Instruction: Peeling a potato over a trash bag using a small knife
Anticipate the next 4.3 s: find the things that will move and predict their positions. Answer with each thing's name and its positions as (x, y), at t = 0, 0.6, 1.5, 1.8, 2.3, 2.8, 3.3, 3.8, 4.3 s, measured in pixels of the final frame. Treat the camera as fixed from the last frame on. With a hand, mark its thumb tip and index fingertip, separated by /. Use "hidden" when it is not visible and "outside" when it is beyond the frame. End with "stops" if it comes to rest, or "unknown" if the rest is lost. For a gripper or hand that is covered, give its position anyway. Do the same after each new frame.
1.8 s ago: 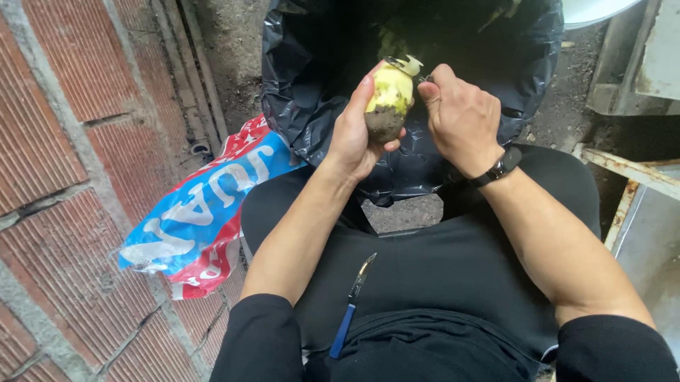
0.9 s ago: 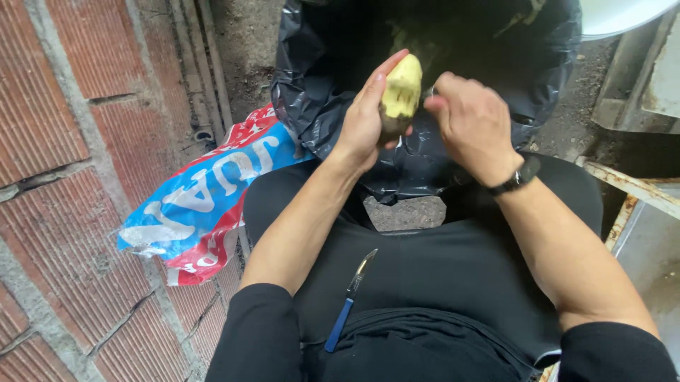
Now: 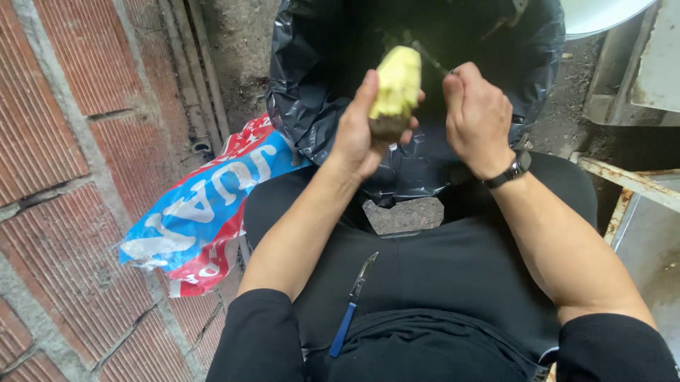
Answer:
partly peeled potato: (394, 94) (395, 97) (394, 82) (369, 68) (406, 97) (401, 91) (410, 98) (399, 87) (396, 85)
metal vegetable peeler: (443, 70) (427, 108) (442, 73) (443, 59) (439, 62) (412, 113) (455, 66) (418, 106) (423, 96)
left hand: (371, 74)/(407, 73) (366, 73)/(394, 65) (413, 98)/(393, 49) (358, 69)/(370, 49) (417, 131)/(393, 57) (422, 115)/(399, 67) (426, 122)/(411, 74) (414, 108)/(396, 63) (413, 104)/(395, 65)
right hand: (453, 75)/(455, 85) (427, 111)/(445, 117) (439, 80)/(454, 79) (446, 67)/(453, 79) (447, 74)/(446, 75) (412, 126)/(438, 123) (459, 75)/(483, 89) (415, 116)/(441, 116) (420, 109)/(444, 108)

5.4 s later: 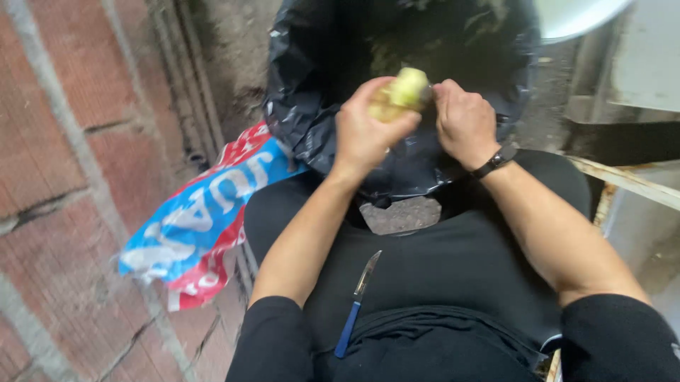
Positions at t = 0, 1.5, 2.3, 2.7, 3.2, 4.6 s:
partly peeled potato: (398, 97) (379, 100) (370, 103) (372, 104) (378, 101) (379, 112)
metal vegetable peeler: (429, 91) (404, 98) (400, 101) (426, 73) (416, 79) (417, 105)
left hand: (415, 117)/(393, 78) (393, 112)/(376, 73) (372, 101)/(364, 76) (376, 114)/(371, 80) (377, 102)/(382, 80) (396, 131)/(382, 99)
right hand: (435, 89)/(447, 106) (408, 106)/(430, 113) (404, 105)/(424, 110) (437, 76)/(444, 92) (424, 84)/(424, 103) (426, 107)/(433, 110)

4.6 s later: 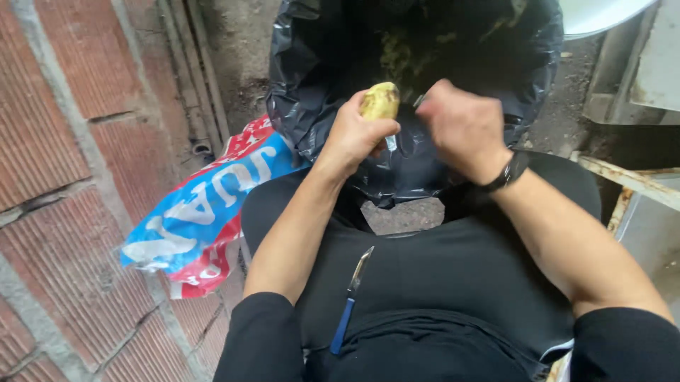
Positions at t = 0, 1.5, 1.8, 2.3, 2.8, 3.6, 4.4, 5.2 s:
partly peeled potato: (379, 108) (376, 117) (378, 109) (376, 92) (390, 113) (378, 110) (388, 118) (386, 99)
metal vegetable peeler: (419, 102) (417, 91) (426, 85) (398, 106) (428, 89) (425, 96) (426, 83) (421, 84)
left hand: (396, 128)/(384, 95) (379, 131)/(401, 93) (385, 123)/(400, 85) (396, 122)/(375, 53) (403, 142)/(398, 88) (400, 130)/(386, 87) (399, 142)/(403, 114) (395, 129)/(387, 77)
right hand: (428, 104)/(434, 107) (427, 95)/(433, 100) (429, 90)/(437, 99) (401, 111)/(421, 111) (436, 83)/(452, 95) (426, 96)/(439, 108) (429, 80)/(449, 91) (427, 91)/(431, 93)

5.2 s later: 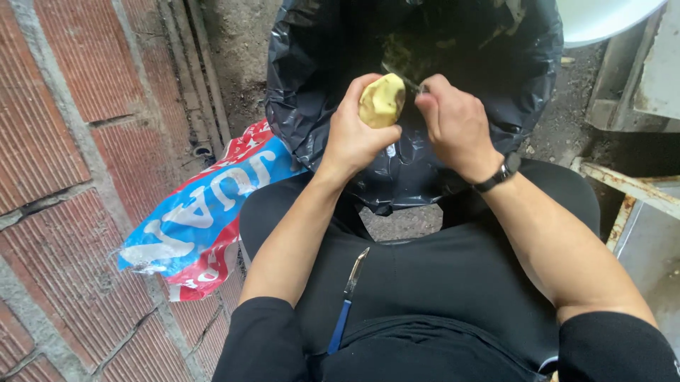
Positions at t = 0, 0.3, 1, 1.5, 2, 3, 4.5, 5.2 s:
metal vegetable peeler: (415, 87) (411, 106) (405, 118) (414, 113) (421, 101) (418, 90) (417, 110) (435, 88)
right hand: (422, 94)/(426, 96) (409, 113)/(429, 110) (404, 130)/(425, 124) (419, 118)/(427, 110) (421, 103)/(438, 114) (413, 97)/(439, 102) (416, 118)/(436, 122) (435, 96)/(459, 106)

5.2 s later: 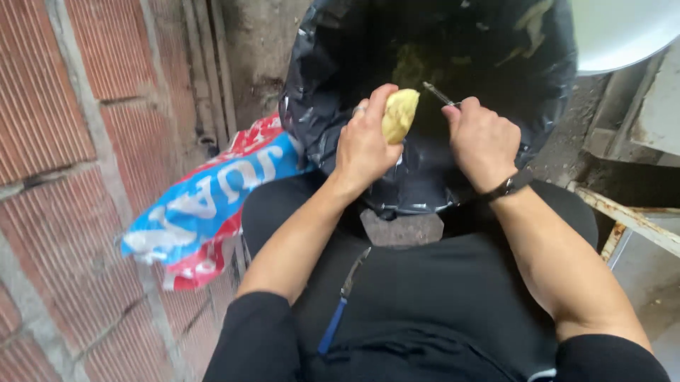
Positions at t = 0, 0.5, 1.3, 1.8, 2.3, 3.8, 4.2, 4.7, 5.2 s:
partly peeled potato: (398, 116) (379, 96) (398, 102) (393, 104) (407, 135) (387, 119) (389, 109) (387, 107) (394, 112)
metal vegetable peeler: (446, 101) (448, 72) (439, 77) (417, 124) (421, 96) (430, 88) (440, 80) (425, 102) (424, 101)
left hand: (396, 143)/(397, 88) (389, 100)/(379, 76) (407, 123)/(373, 59) (416, 136)/(393, 59) (419, 155)/(414, 101) (423, 132)/(387, 90) (392, 116)/(374, 96) (405, 131)/(387, 85) (400, 133)/(389, 91)
right hand: (446, 109)/(468, 120) (456, 77)/(447, 104) (447, 87)/(443, 105) (421, 137)/(427, 112) (429, 99)/(447, 107) (443, 87)/(429, 115) (449, 84)/(437, 105) (425, 107)/(437, 111) (426, 108)/(443, 115)

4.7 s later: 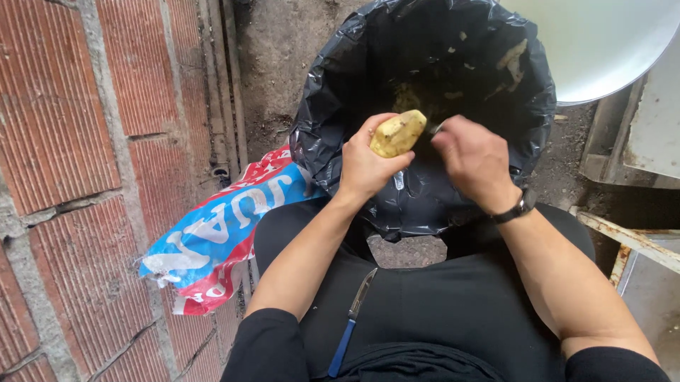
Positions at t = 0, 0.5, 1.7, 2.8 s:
left hand: (415, 157)/(397, 114) (409, 158)/(399, 119) (410, 160)/(391, 128) (411, 157)/(396, 149)

